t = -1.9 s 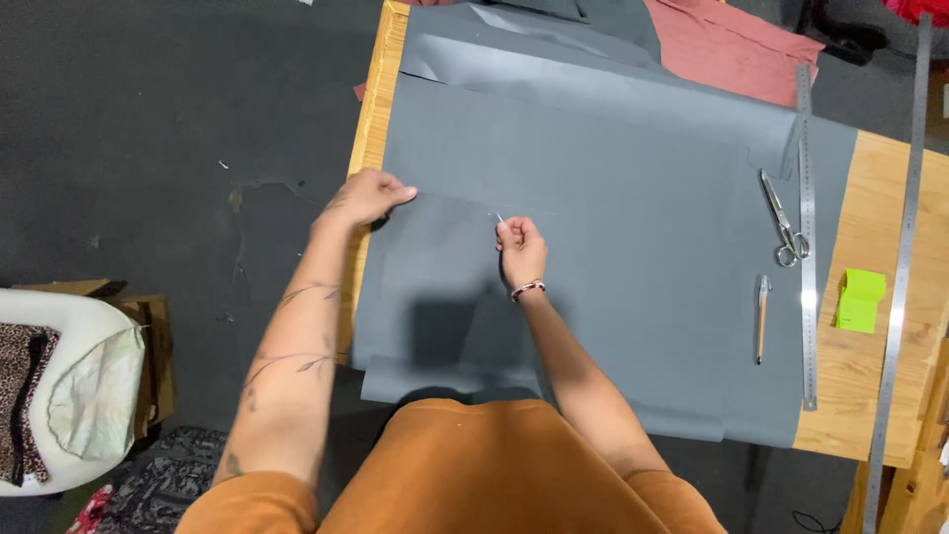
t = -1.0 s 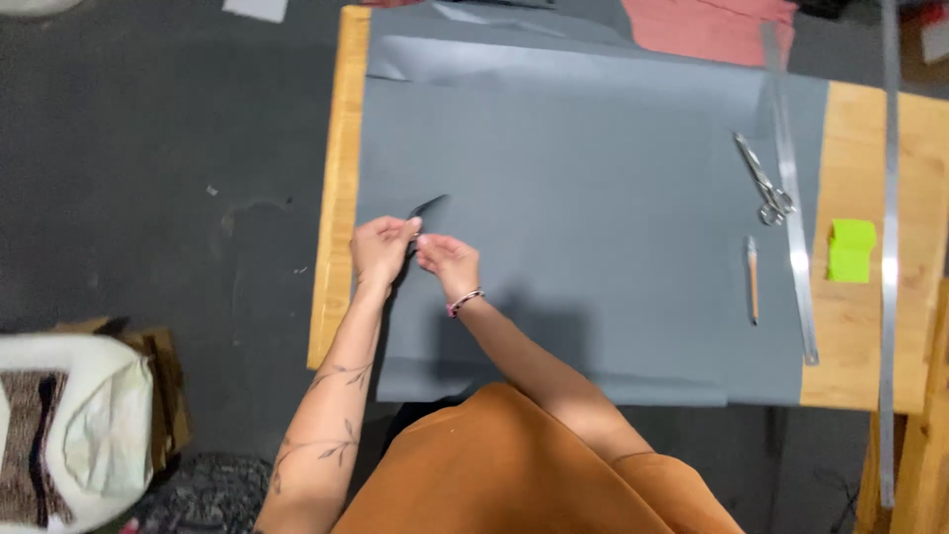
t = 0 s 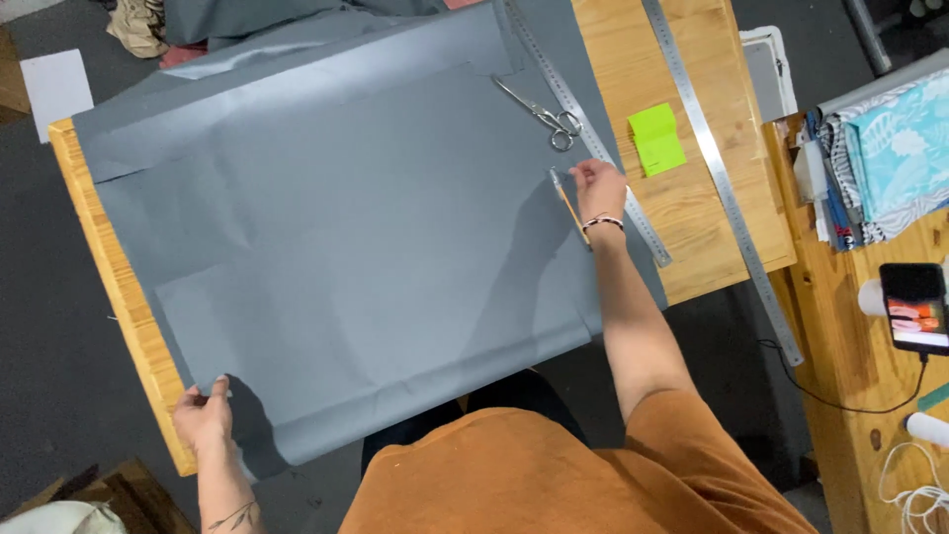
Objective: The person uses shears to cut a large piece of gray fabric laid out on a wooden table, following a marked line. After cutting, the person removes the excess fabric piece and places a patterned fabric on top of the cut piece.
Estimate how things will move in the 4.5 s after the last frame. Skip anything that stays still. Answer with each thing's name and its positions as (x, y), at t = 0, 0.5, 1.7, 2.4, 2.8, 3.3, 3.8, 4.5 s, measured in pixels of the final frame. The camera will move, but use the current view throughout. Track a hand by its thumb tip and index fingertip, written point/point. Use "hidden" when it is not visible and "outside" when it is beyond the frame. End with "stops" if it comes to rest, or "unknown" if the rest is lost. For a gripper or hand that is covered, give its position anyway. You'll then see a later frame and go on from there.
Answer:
cut gray fabric piece: (353, 260) (357, 263) (353, 264) (355, 260) (360, 250) (361, 252) (347, 300) (285, 366)
small sewing pins: (572, 171) (561, 172) (665, 193) stops
left hand: (222, 376)/(201, 388) (239, 424)/(222, 436) (296, 428)/(290, 461) (386, 386)/(378, 414) (374, 390)/(362, 411) (402, 384)/(393, 405) (414, 386)/(415, 399) (302, 428)/(304, 468)
right hand: (575, 168)/(576, 171) (565, 178)/(569, 177) (674, 197)/(669, 192) (578, 193)/(588, 181) (584, 198)/(570, 187) (669, 193)/(667, 185) (350, 225)/(343, 198) (373, 135)/(403, 121)

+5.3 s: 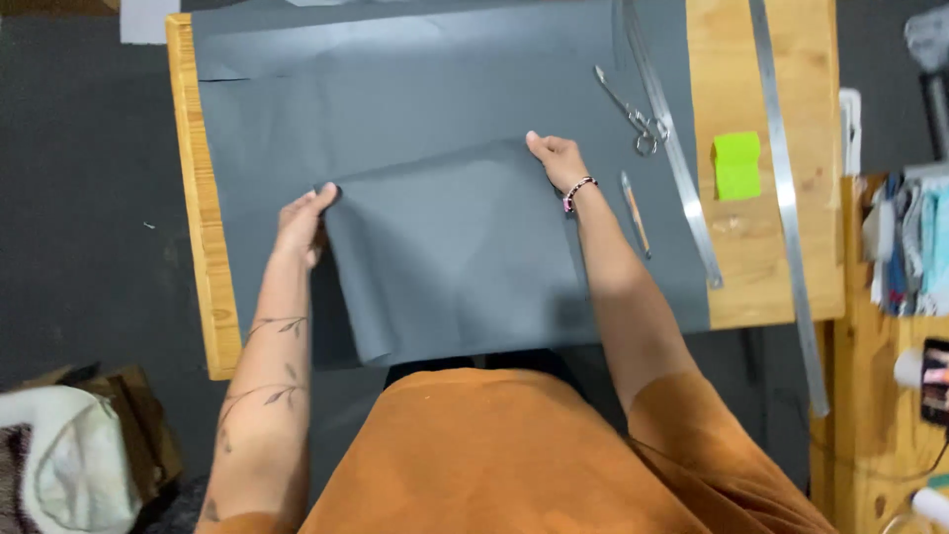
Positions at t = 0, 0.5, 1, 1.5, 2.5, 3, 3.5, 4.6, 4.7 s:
cut gray fabric piece: (452, 249) (435, 247) (426, 242) (447, 234) (450, 316) stops
turquoise leaf-patterned fabric: outside outside outside outside outside outside (736, 227) (445, 231) (449, 232)
left hand: (336, 185)/(323, 193) (338, 186)/(325, 190) (341, 233)/(335, 228) (380, 243)/(336, 201) (687, 297)/(661, 260) (711, 299)/(690, 271) (769, 211)/(796, 220) (320, 312)/(311, 308) (326, 298)/(316, 291)
right hand: (529, 140)/(532, 152) (523, 164)/(547, 158) (522, 188)/(538, 173) (533, 186)/(555, 167) outside outside outside/(894, 345) (520, 231)/(538, 200) (525, 229)/(548, 192)

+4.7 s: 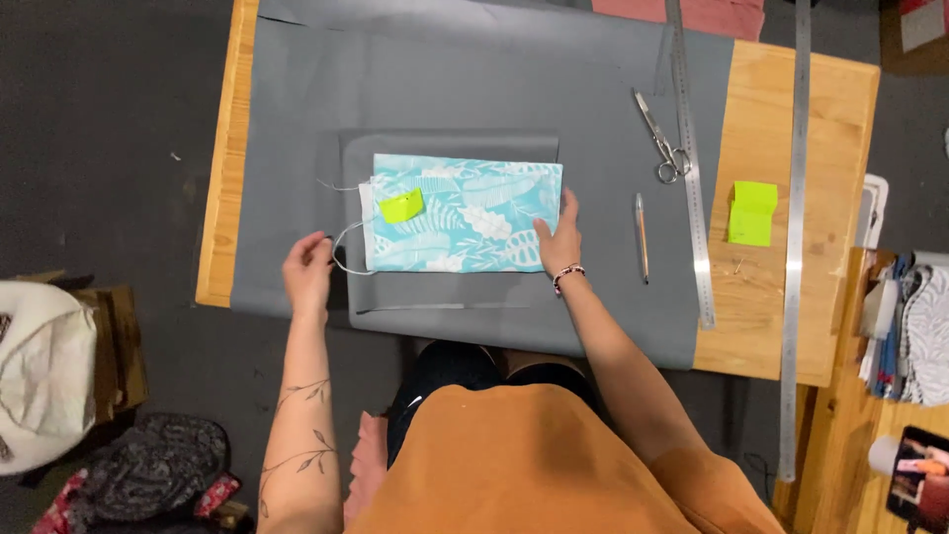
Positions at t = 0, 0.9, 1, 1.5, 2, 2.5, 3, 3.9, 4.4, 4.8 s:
cut gray fabric piece: (451, 289) (451, 289) (451, 289) (451, 289) (450, 231) (448, 230) (435, 231) (721, 293) outside outside
turquoise leaf-patterned fabric: (463, 215) (458, 214) (457, 213) (493, 151) (437, 206) (442, 221) (435, 225) (784, 304) outside outside
left hand: (329, 242)/(321, 235) (445, 213)/(442, 182) (448, 214)/(444, 176) (422, 150)/(429, 129) (365, 208)/(345, 206) (369, 216)/(351, 218) (389, 215)/(359, 215) (653, 235)/(630, 214) outside/(938, 238) (937, 312)/(886, 289)
right hand: (537, 221)/(567, 191) (531, 234)/(555, 214) (524, 237)/(544, 228) (590, 243)/(610, 209) (519, 241)/(531, 227) (526, 254)/(553, 247) (515, 237)/(536, 229) (791, 356)/(797, 333) outside outside

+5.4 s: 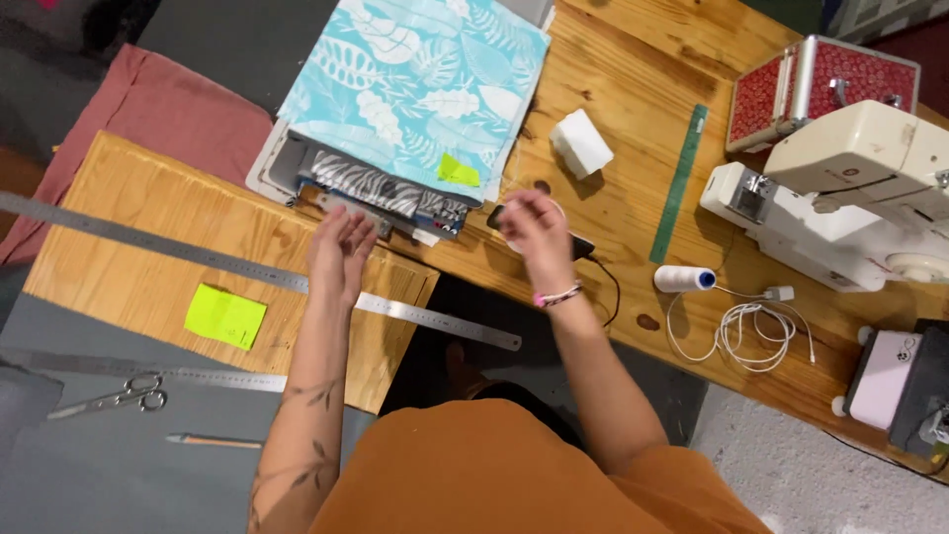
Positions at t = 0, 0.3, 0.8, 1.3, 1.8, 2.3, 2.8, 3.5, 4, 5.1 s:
shorter steel ruler: (141, 372) (141, 372) (141, 372) (141, 372) (141, 379) (173, 368) (189, 340) (208, 303) (210, 297) (236, 274)
long steel ruler: (252, 270) (252, 270) (252, 270) (252, 270) (252, 270) (252, 270) (252, 270) (252, 270) (252, 270) (290, 267)
neon green sticky note pad: (225, 316) (225, 316) (225, 316) (225, 316) (225, 316) (225, 316) (225, 316) (232, 300) (234, 294) (255, 270)
left hand: (346, 215)/(343, 208) (296, 330)/(301, 317) (219, 514)/(224, 498) outside outside outside outside outside outside outside
right hand: (513, 203)/(512, 197) (359, 330)/(354, 322) (262, 516)/(262, 507) (286, 516)/(288, 505) (278, 434)/(269, 407) (296, 441)/(312, 392) (295, 424)/(317, 379) (310, 384)/(333, 344) (312, 377)/(335, 339) (311, 363)/(336, 325)

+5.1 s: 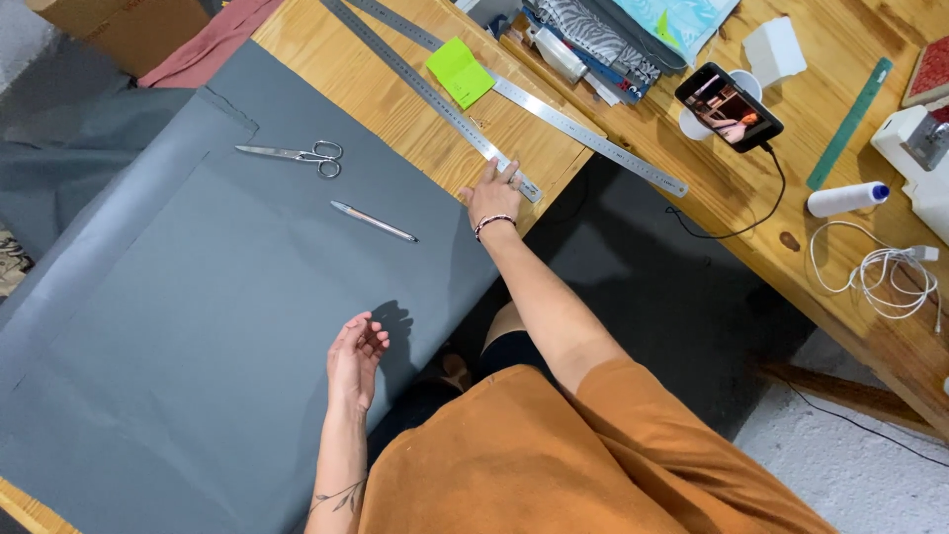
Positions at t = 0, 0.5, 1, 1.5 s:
orange and clear pen: (374, 221) (374, 221) (374, 221) (344, 166)
left hand: (363, 323)/(368, 316) (368, 320)/(375, 315) (349, 340)/(354, 335) (338, 363)/(344, 355)
right hand: (464, 189)/(497, 161) (467, 199)/(499, 169) (414, 230)/(416, 210) (363, 180)/(366, 176)

